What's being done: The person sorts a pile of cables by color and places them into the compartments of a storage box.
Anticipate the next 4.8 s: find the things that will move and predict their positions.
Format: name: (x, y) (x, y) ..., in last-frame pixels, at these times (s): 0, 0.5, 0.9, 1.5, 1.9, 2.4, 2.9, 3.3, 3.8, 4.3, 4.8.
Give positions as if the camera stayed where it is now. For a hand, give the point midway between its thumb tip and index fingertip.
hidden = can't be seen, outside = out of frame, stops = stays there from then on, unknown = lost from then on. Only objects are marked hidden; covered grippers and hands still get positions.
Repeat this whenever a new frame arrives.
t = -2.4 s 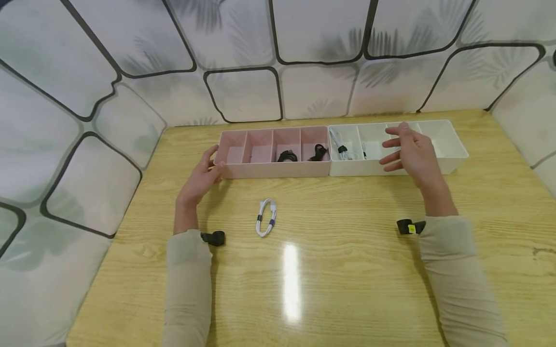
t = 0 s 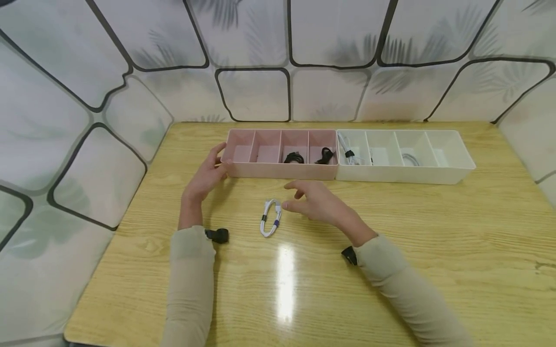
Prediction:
coiled white cable with dark ties: (271, 218) (271, 218) (271, 218) (271, 218) (271, 220) (269, 221) (269, 229) (274, 224) (292, 203) (307, 187) (325, 171)
right hand: (283, 195) (273, 205) (271, 212) (273, 215) (276, 216) (276, 210) (283, 221) (284, 213) (297, 192) (315, 176) (336, 163)

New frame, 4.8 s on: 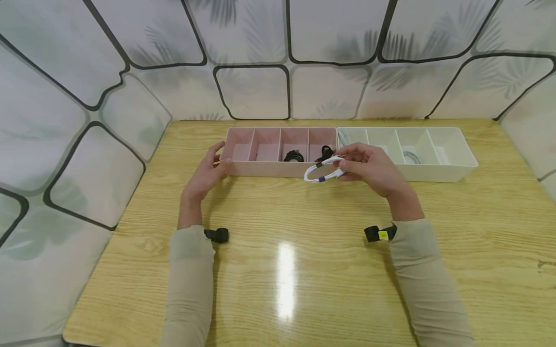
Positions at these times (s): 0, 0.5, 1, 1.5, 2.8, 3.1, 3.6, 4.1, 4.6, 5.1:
coiled white cable with dark ties: (325, 170) (347, 154) (390, 137) (428, 133) (460, 145) (457, 147) (450, 145) (454, 149) (450, 158) (450, 158)
right hand: (336, 161) (361, 145) (409, 132) (447, 134) (472, 145) (468, 145) (453, 138) (461, 134) (480, 135) (482, 137)

